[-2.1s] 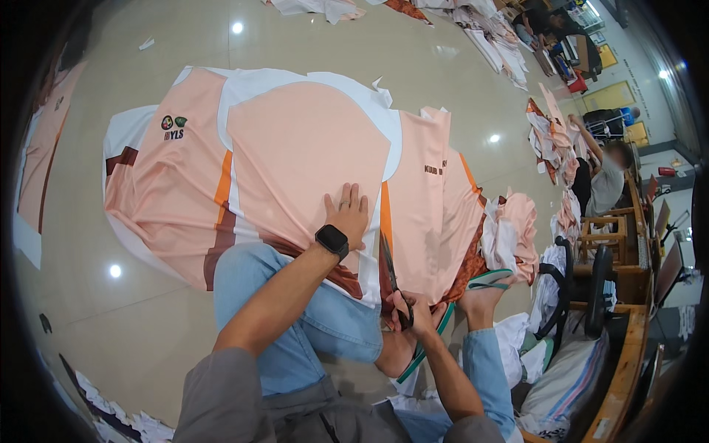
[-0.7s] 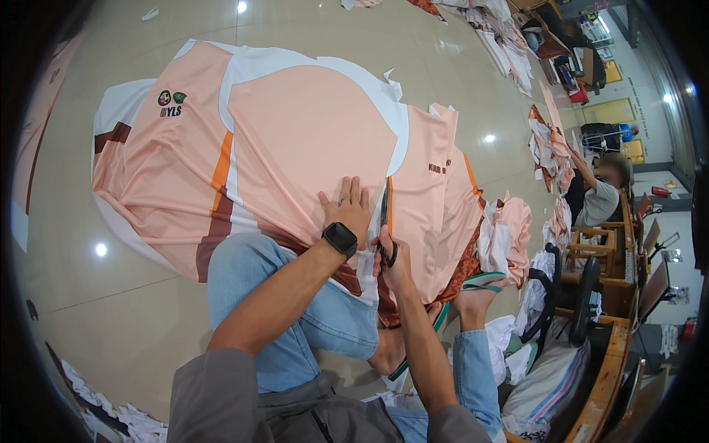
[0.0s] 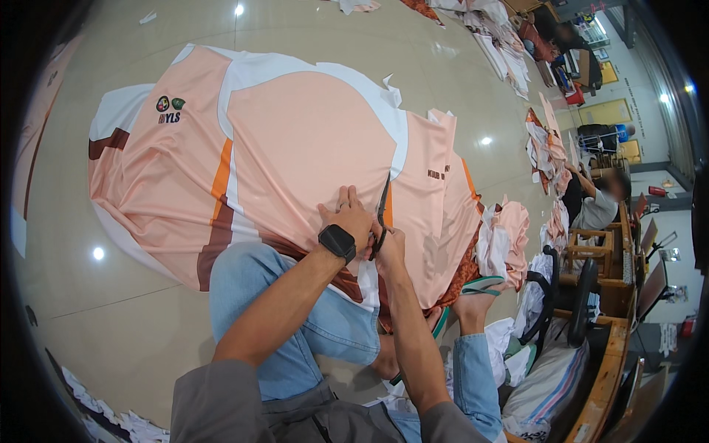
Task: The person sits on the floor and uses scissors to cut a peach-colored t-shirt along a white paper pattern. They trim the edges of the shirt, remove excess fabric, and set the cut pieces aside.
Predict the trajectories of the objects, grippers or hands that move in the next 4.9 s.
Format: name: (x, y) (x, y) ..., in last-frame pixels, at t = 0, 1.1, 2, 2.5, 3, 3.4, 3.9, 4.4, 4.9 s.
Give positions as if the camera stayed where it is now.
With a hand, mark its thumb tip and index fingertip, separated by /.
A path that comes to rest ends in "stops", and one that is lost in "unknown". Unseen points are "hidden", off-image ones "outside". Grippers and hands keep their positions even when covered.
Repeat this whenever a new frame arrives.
black scissors: (381, 216) (395, 176) (404, 149) (403, 141) (400, 251) (429, 268) (402, 269) (395, 291) (369, 269)
peach and white fabric sheet with YLS logo: (244, 166) (243, 161) (250, 152) (252, 153) (258, 153) (230, 154) (224, 167) stops
narrow white fabric strip: hidden hidden hidden hidden (414, 172) (414, 172) (414, 172) (395, 197) (391, 186)
left hand: (363, 232)/(359, 212) (358, 229)/(359, 222) (356, 234)/(356, 228) (356, 230)/(355, 224) (333, 202)/(308, 153) (252, 192)/(250, 160) (373, 198)/(380, 178) (374, 215)/(373, 189) (376, 220)/(374, 185)
right hand: (380, 209)/(369, 232) (393, 172)/(387, 193) (401, 142)/(396, 165) (396, 137)/(398, 155) (400, 269)/(412, 261) (427, 289)/(438, 279) (392, 289)/(407, 280) (393, 302)/(381, 310) (369, 270)/(351, 282)

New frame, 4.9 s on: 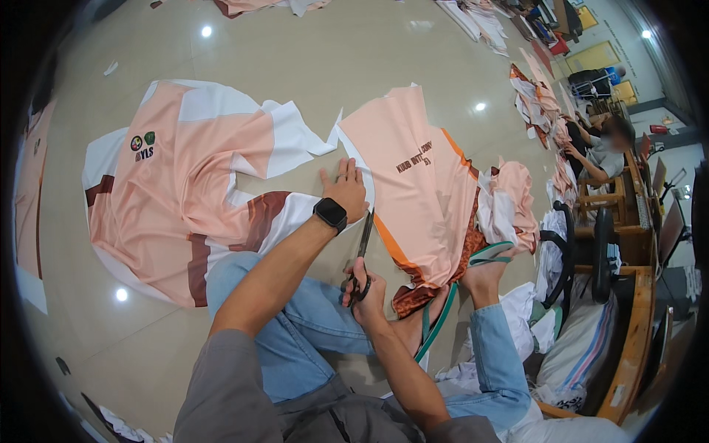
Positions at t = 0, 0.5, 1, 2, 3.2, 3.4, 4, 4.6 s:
black scissors: (361, 257) (360, 257) (366, 247) (371, 245) (386, 221) (388, 210) (387, 194) (383, 182)
peach shirt panel with brown lettering: (419, 190) (419, 190) (417, 189) (418, 189) (417, 187) (419, 183) (415, 180) (414, 174)
right hand: (360, 258)/(346, 273) (354, 259)/(345, 274) (364, 252)/(351, 268) (365, 249)/(360, 268) (386, 231)/(385, 251) (393, 220)/(389, 238) (392, 202)/(394, 222) (384, 191)/(392, 207)

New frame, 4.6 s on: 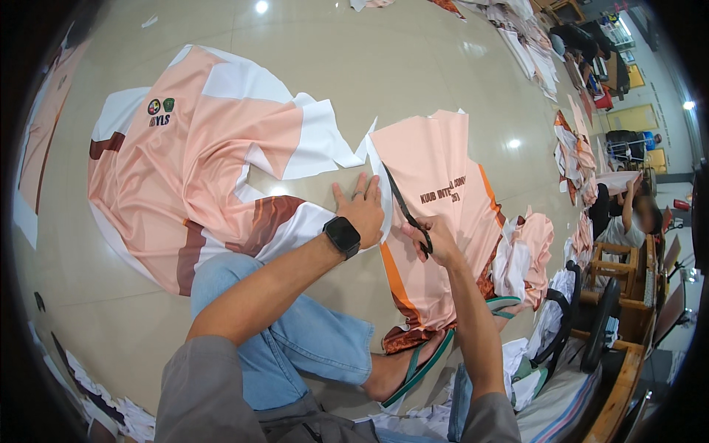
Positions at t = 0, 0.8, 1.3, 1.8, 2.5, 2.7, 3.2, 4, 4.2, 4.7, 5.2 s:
black scissors: (407, 212) (402, 186) (399, 179) (407, 219) (471, 305) (561, 355) (543, 368) (509, 339) (509, 337) (509, 340) (494, 352)
peach shirt panel with brown lettering: (441, 210) (437, 209) (435, 215) (438, 216) (441, 223) (445, 235) (432, 280) (450, 294) (485, 296) (538, 293) (521, 280)
pile of peach and white fabric pieces: (524, 255) (524, 255) (524, 255) (524, 255) (524, 255) (524, 255) (524, 255) (524, 255) (524, 255) (524, 255) (534, 290)
left hand: (376, 233)/(373, 191) (375, 235)/(374, 191) (375, 233)/(373, 191) (376, 223)/(374, 208) (404, 290)/(412, 279) (404, 277)/(413, 262) (378, 297)/(372, 294) (450, 262)/(440, 248) (533, 261)/(526, 251) (467, 272)/(495, 238) (463, 285)/(475, 279)
right hand: (405, 222)/(409, 239) (404, 196)/(410, 215) (399, 188)/(406, 206) (405, 236)/(402, 248) (462, 316)/(469, 312) (552, 357)/(551, 359) (534, 366)/(531, 368) (498, 345)/(494, 343) (498, 345)/(494, 343) (500, 346)/(496, 343) (489, 362)/(481, 355)

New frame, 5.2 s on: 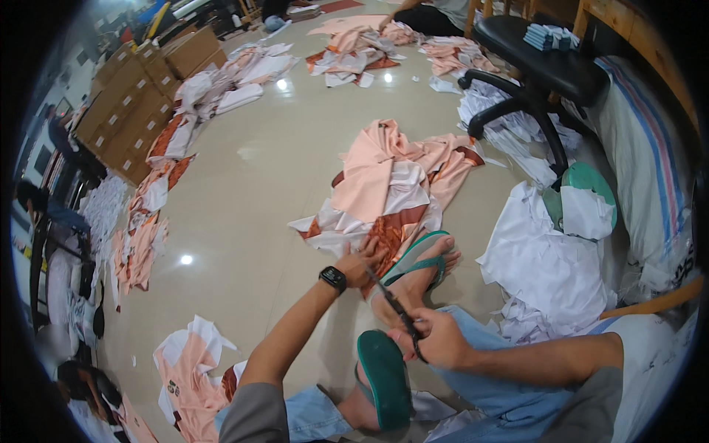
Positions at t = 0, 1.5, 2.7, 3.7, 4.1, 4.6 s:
black scissors: (401, 313) (412, 283) (286, 333) (266, 35) (303, 94) (349, 169)
peach and white fabric sheet with YLS logo: (194, 377) (226, 357) (203, 388) (192, 281) (110, 244) (194, 334)
peach shirt panel with brown lettering: (382, 210) (360, 152) stops
pile of peach and white fabric pieces: (427, 177) (412, 144) stops
left hand: (375, 271)/(383, 251) (354, 310)/(349, 294) (287, 382)/(275, 363) (97, 336)/(92, 333) unknown
right hand: (392, 335)/(398, 327) (411, 312)/(418, 298) (281, 371)/(295, 344) (267, 78)/(280, 75) unknown

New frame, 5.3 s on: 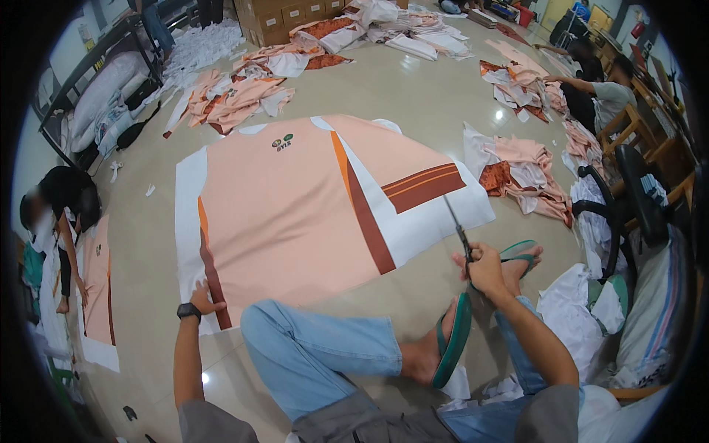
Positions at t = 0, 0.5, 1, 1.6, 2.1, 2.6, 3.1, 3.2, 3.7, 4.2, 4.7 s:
black scissors: (462, 236) (412, 319) (402, 309) (395, 297) (391, 284) (383, 267) (376, 252) (377, 254) (371, 240) (367, 227) (364, 216)
peach and white fabric sheet with YLS logo: (316, 210) (307, 219) (300, 224) hidden hidden (289, 221) (287, 220) stops
left hand: (224, 308)/(202, 280) (346, 278)/(332, 243) (377, 285)/(360, 248) unknown
right hand: (455, 257)/(465, 252) (414, 318)/(417, 338) (396, 316)/(402, 327) (389, 307)/(397, 320) (388, 290)/(393, 306) (380, 275)/(386, 292) (373, 258)/(382, 277) (370, 259)/(382, 276) (362, 242)/(377, 258) (358, 229)/(373, 246) (356, 215)/(370, 233)

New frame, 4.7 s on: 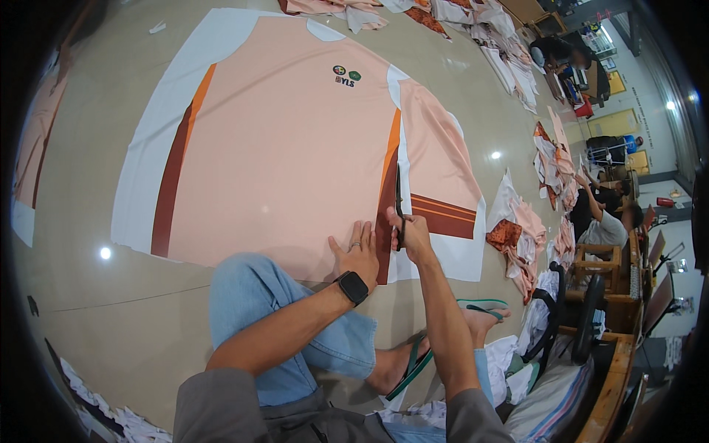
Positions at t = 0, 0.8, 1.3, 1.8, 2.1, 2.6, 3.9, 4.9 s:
black scissors: (399, 206) (400, 176) (402, 161) (402, 150) (405, 148) (403, 153) (453, 271) (462, 239)
peach and white fabric sheet with YLS logo: (306, 153) (303, 150) (303, 150) (303, 149) (303, 149) (301, 149) (314, 195) (313, 202)
left hand: (372, 273)/(370, 234) (369, 257)/(370, 233) (372, 272)/(370, 234) unknown
right hand: (396, 202)/(391, 224) (399, 172)/(393, 195) (399, 158)/(393, 181) (400, 146)/(396, 170) (404, 142)/(399, 165) (396, 160)/(399, 175) (443, 282)/(453, 284) (457, 250)/(464, 250)

